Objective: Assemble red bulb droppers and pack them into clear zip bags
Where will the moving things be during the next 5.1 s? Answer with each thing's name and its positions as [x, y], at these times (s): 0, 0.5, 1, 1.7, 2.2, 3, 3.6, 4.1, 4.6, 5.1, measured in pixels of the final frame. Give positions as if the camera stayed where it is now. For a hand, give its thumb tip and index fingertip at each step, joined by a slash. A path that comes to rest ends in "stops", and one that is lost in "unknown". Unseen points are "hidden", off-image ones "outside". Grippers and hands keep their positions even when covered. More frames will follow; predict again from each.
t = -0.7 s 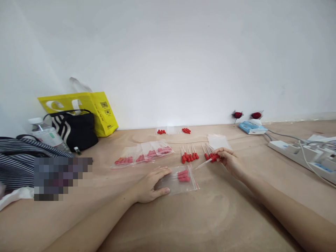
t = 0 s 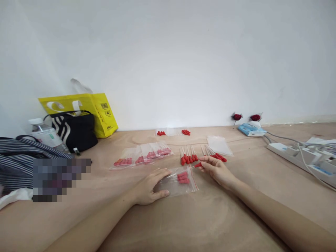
red bulb dropper: [194, 167] [181, 172] [180, 172] [180, 174] hidden hidden hidden hidden hidden hidden
red bulb dropper: [195, 155] [195, 155] [195, 155] [197, 156] [210, 152] [208, 174] [188, 181] [184, 183] [182, 186] hidden
right hand: [202, 163]/[201, 160] [186, 170]/[185, 169] [184, 169]/[185, 169] [198, 160]/[197, 160] [217, 150]/[213, 153] [215, 170]/[211, 171] [195, 183]/[191, 183] [190, 180]/[193, 181] [188, 187]/[191, 188] [186, 182]/[191, 184]

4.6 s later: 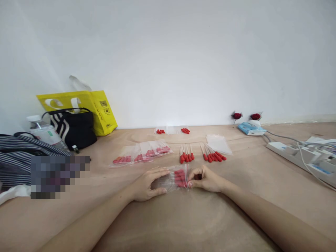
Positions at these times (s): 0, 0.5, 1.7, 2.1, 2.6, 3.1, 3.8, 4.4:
clear zip bag with red droppers: [173, 179] [173, 179] [174, 179] [174, 179] [162, 182] [144, 136] [147, 150] [146, 151]
left hand: [165, 191]/[171, 173] [166, 191]/[171, 173] [165, 192]/[170, 172] [171, 170]/[170, 163] [169, 182]/[165, 174] [149, 141]/[147, 137] [134, 159]/[145, 153] [150, 173]/[158, 174]
right hand: [187, 185]/[189, 186] [185, 181]/[189, 182] [187, 183]/[183, 186] [192, 175]/[191, 177] [192, 177]/[192, 181] [196, 169]/[195, 173] [215, 150]/[216, 147] [219, 146]/[219, 148]

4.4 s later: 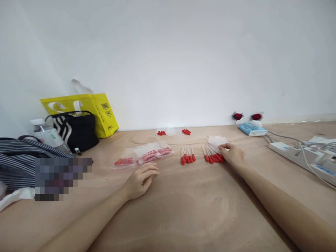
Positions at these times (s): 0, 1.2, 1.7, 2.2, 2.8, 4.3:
clear zip bag: [219, 144] [174, 200] [173, 188] [175, 186] [176, 184] hidden
red bulb dropper: [193, 155] [193, 155] [194, 155] [199, 149] [210, 172] [200, 180]
left hand: [151, 175]/[160, 176] [154, 176]/[162, 180] [165, 195]/[177, 188] unknown
right hand: [220, 147]/[220, 149] [198, 158]/[197, 157] [194, 154]/[196, 153] [198, 151]/[197, 149] [214, 175]/[206, 177] [200, 183]/[195, 186]

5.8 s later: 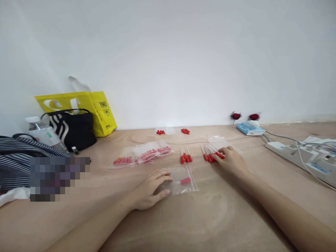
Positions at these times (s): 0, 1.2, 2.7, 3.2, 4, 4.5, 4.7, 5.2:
red bulb dropper: [219, 154] [206, 164] [180, 177] [180, 177] [180, 177] hidden hidden hidden
red bulb dropper: [205, 156] [205, 156] [205, 155] [206, 151] [204, 166] [183, 172] [182, 173] [181, 176]
left hand: [168, 192]/[173, 181] [166, 194]/[172, 180] [167, 194]/[172, 179] [167, 194]/[173, 179] [167, 194]/[172, 177] [167, 193]/[172, 172] [168, 192]/[173, 172] [168, 193]/[174, 177]
right hand: [214, 154]/[217, 155] [213, 162]/[212, 164] [204, 158]/[207, 159] [214, 150]/[212, 152] [210, 164]/[208, 163] [186, 171]/[189, 166] [185, 170]/[189, 165] [193, 161]/[191, 155]

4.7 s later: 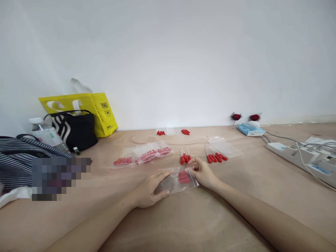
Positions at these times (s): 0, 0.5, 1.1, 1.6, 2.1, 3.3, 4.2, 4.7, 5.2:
red bulb dropper: [189, 156] [189, 156] [200, 156] [205, 152] [211, 167] [185, 177] [182, 176] hidden hidden
red bulb dropper: hidden hidden [185, 157] [185, 157] [185, 157] [185, 157] [185, 157] [186, 157] [194, 147]
left hand: [168, 193]/[173, 172] [168, 194]/[174, 178] [167, 194]/[175, 179] [167, 194]/[176, 181] [168, 193]/[177, 182] [168, 194]/[174, 170] [168, 194]/[175, 171] [168, 195]/[176, 177] [168, 195]/[176, 177]
right hand: [185, 171]/[189, 166] [193, 162]/[191, 156] [206, 162]/[201, 160] [212, 157]/[207, 154] [218, 166]/[216, 166] [187, 178]/[190, 168] [191, 182]/[187, 171] [184, 156]/[184, 162] [200, 152]/[200, 154]

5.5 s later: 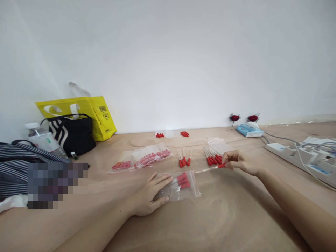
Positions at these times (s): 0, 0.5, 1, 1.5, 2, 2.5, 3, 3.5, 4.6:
clear zip bag: [180, 185] [180, 185] [178, 186] [179, 186] [179, 186] [180, 186] [186, 184] [200, 147] [197, 150]
red bulb dropper: [216, 167] [200, 184] [184, 188] [183, 190] hidden hidden hidden hidden hidden
right hand: [225, 166]/[225, 167] [207, 185]/[207, 184] [190, 194]/[191, 186] [190, 191]/[195, 190] [193, 186]/[193, 184] [189, 180]/[196, 181] [195, 177]/[202, 175] [203, 142]/[210, 147] [223, 152]/[226, 151]

